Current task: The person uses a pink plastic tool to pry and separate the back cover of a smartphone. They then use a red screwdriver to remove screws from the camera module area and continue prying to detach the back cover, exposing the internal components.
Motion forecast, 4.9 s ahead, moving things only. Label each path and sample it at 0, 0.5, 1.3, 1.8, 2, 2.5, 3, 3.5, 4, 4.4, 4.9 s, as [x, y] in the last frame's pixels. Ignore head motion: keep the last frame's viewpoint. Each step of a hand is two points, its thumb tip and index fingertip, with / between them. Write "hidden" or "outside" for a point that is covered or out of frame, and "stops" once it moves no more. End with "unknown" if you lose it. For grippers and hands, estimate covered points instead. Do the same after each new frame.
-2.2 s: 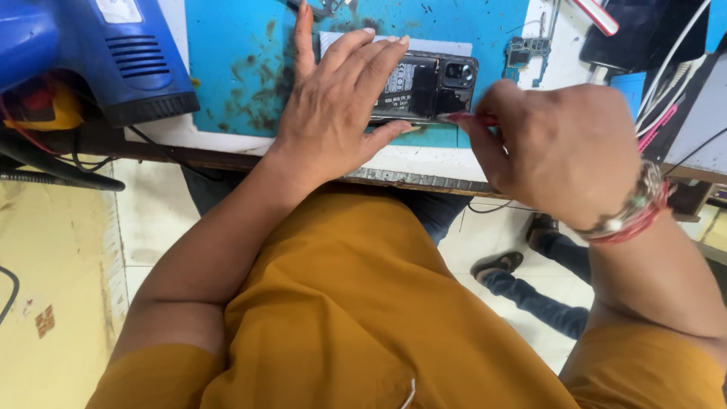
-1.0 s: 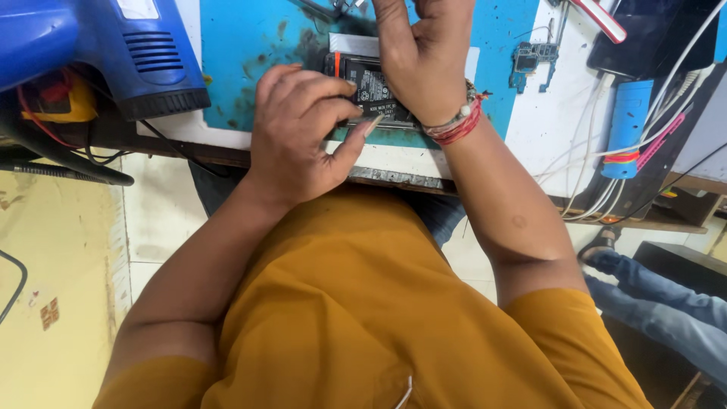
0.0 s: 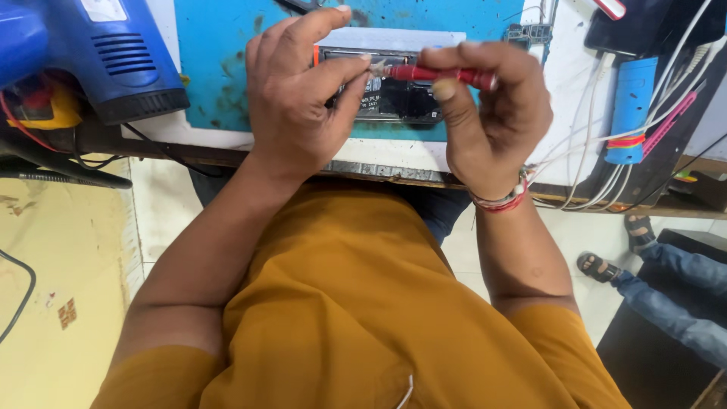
red precision screwdriver: [434, 74] [464, 46] [454, 50] [454, 41] [453, 46] [444, 42] outside outside [452, 3] [481, 7] [526, 26]
left hand: [363, 80]/[363, 65] [402, 125]/[381, 73] [400, 124]/[380, 74] [401, 125]/[384, 71] [401, 125]/[384, 71] [395, 115]/[365, 59] [350, 71]/outside [314, 56]/outside [298, 39]/outside [394, 34]/[392, 21] [369, 40]/[386, 9]
right hand: [442, 83]/[475, 42] [468, 46]/[480, 13] [438, 47]/[467, 49] [449, 52]/[478, 45] [450, 55]/[476, 50] [438, 36]/[468, 36] outside outside outside [498, 6]/outside [524, 32]/[566, 12]

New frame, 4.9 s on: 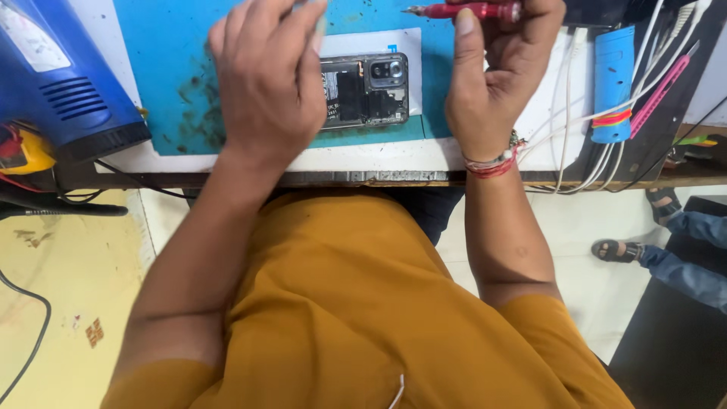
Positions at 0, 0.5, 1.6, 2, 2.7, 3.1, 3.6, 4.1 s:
red precision screwdriver: [466, 11] [446, 6] [436, 45] [442, 72] [441, 83] [443, 88] [437, 79] [427, 75]
left hand: [309, 47]/[317, 14] [325, 87]/[319, 63] [355, 119]/[323, 47] [364, 135]/[331, 45] [363, 135]/[331, 48] stops
right hand: [465, 17]/outside [449, 11]/outside [440, 55]/[480, 5] [454, 77]/[479, 40] [416, 81]/[454, 72] [438, 85]/[469, 90] [422, 84]/[460, 79] [433, 62]/[469, 62]

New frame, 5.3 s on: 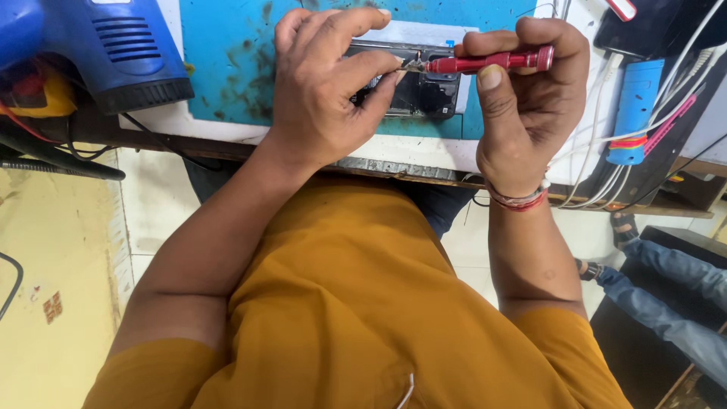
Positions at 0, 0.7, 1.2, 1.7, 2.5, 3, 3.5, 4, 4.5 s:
smartphone with exposed battery: [389, 82] [392, 80] [393, 78] [392, 78] [390, 78] [388, 79] [383, 71] [380, 64] [383, 63]
red precision screwdriver: [479, 62] [473, 79] [509, 113] [508, 111] [482, 116] [502, 116] [487, 89] [472, 60] [455, 29]
left hand: [388, 77]/[386, 71] [392, 91]/[396, 70] [407, 121]/[409, 29] [407, 122]/[407, 32] [408, 121]/[405, 40] [407, 121]/[405, 41] [403, 120]/[396, 35] [398, 97]/[378, 33] [371, 61]/[370, 41]
right hand: [488, 69]/[525, 29] [467, 85]/[525, 37] [513, 122]/[552, 94] [482, 116]/[519, 103] [487, 122]/[515, 124] [492, 119]/[522, 120] [498, 13]/[509, 20] outside [486, 25]/outside

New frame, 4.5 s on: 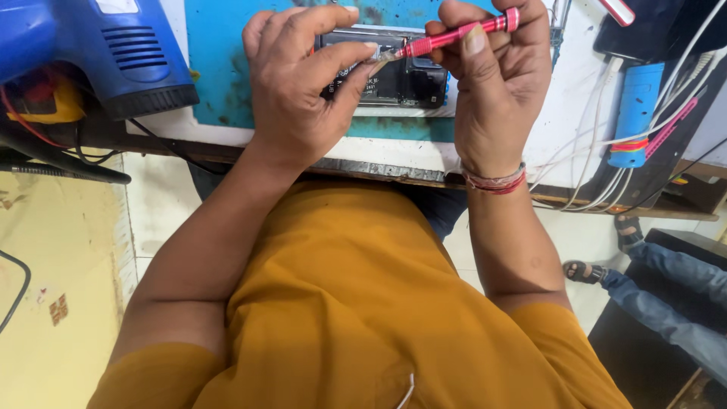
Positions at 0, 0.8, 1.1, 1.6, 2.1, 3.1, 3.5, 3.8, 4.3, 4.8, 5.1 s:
smartphone with exposed battery: [379, 70] [380, 72] [380, 71] [382, 70] [377, 69] [376, 71] [375, 69] [372, 71] [373, 69] [391, 67] [417, 81]
red precision screwdriver: [449, 39] [454, 60] [447, 65] [415, 85] [467, 98] [464, 112] [443, 106] [435, 110] [461, 107] [490, 70] [510, 45]
left hand: [368, 69]/[367, 49] [372, 74]/[370, 61] [370, 76]/[367, 64] [367, 82]/[369, 66] [385, 118]/[383, 78] [385, 117]/[384, 79] [390, 117]/[384, 79] [388, 118]/[384, 79] [389, 116]/[382, 78] [390, 107]/[379, 45] [384, 138]/[388, 93]
right hand: [478, 34]/outside [471, 66]/[506, 29] [458, 75]/[495, 38] [427, 96]/[450, 71] [477, 100]/[492, 69] [453, 114]/[487, 119] [442, 112]/[485, 121] [441, 117]/[485, 126] [468, 109]/[490, 111] [394, 137]/[420, 93] [390, 123]/[401, 52]

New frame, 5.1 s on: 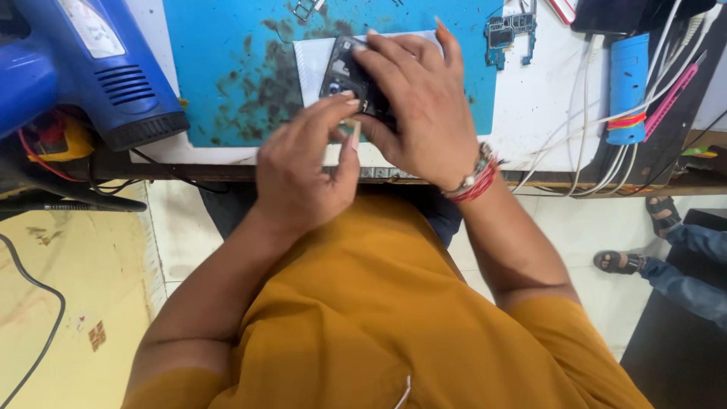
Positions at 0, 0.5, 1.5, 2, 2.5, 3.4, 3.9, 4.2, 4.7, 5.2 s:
smartphone with exposed battery: [381, 77] [395, 70] [398, 71] [400, 68] [397, 66] [395, 64] [390, 64] stops
red precision screwdriver: [478, 28] outside stops
pink plastic utility knife: [670, 99] [670, 99] [680, 116] [504, 106] [496, 55] [458, 70] [447, 72] [425, 90] [460, 55] [424, 92]
left hand: [357, 137]/[350, 92] [367, 131]/[337, 40] [371, 139]/[345, 61] [407, 112]/[379, 38] [375, 134]/[344, 33] [378, 139]/[339, 48] stops
right hand: [364, 121]/[362, 51] [408, 132]/[411, 107] [724, 84]/[716, 63] [475, 73]/[482, 48] [452, 23]/[455, 1] [425, 32]/[424, 24] [415, 39]/[413, 31] [399, 51]/[398, 43] [422, 28]/[418, 18] [392, 57]/[388, 47]

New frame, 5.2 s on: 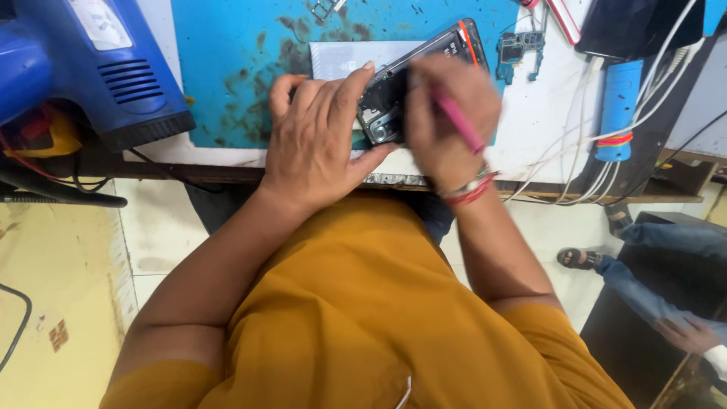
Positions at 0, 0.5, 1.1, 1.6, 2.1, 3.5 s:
pink plastic utility knife: [454, 117] [506, 76] [500, 88] [509, 71] [484, 100] [452, 131]
left hand: [390, 152]/[365, 64] [397, 169]/[371, 101] [400, 161]/[374, 99] [402, 161]/[378, 101] [402, 161]/[378, 99] [395, 161]/[328, 53]
right hand: [420, 76]/[418, 67] [455, 43]/[466, 29] [452, 52]/[454, 50] [465, 38]/[463, 41] [440, 59]/[439, 63] [396, 105]/[397, 103]

